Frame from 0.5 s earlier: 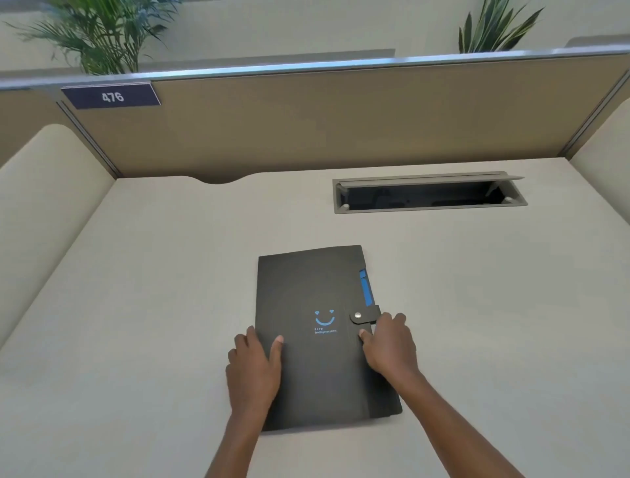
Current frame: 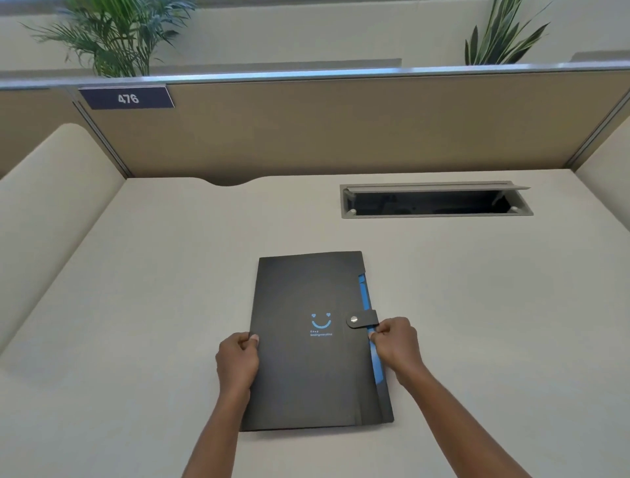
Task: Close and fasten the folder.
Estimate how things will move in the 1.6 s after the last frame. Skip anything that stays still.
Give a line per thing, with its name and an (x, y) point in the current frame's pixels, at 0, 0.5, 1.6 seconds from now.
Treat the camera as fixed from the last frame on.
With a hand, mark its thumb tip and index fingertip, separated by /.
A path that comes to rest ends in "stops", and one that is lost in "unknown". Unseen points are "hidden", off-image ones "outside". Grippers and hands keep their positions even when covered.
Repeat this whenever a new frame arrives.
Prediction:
black folder with blue smiley: (313, 337) (285, 289) (273, 249)
left hand: (253, 337)/(258, 341) (226, 293)/(233, 294) (222, 251)/(226, 255)
right hand: (375, 337)/(377, 345) (340, 284)/(341, 294) (322, 248)/(322, 252)

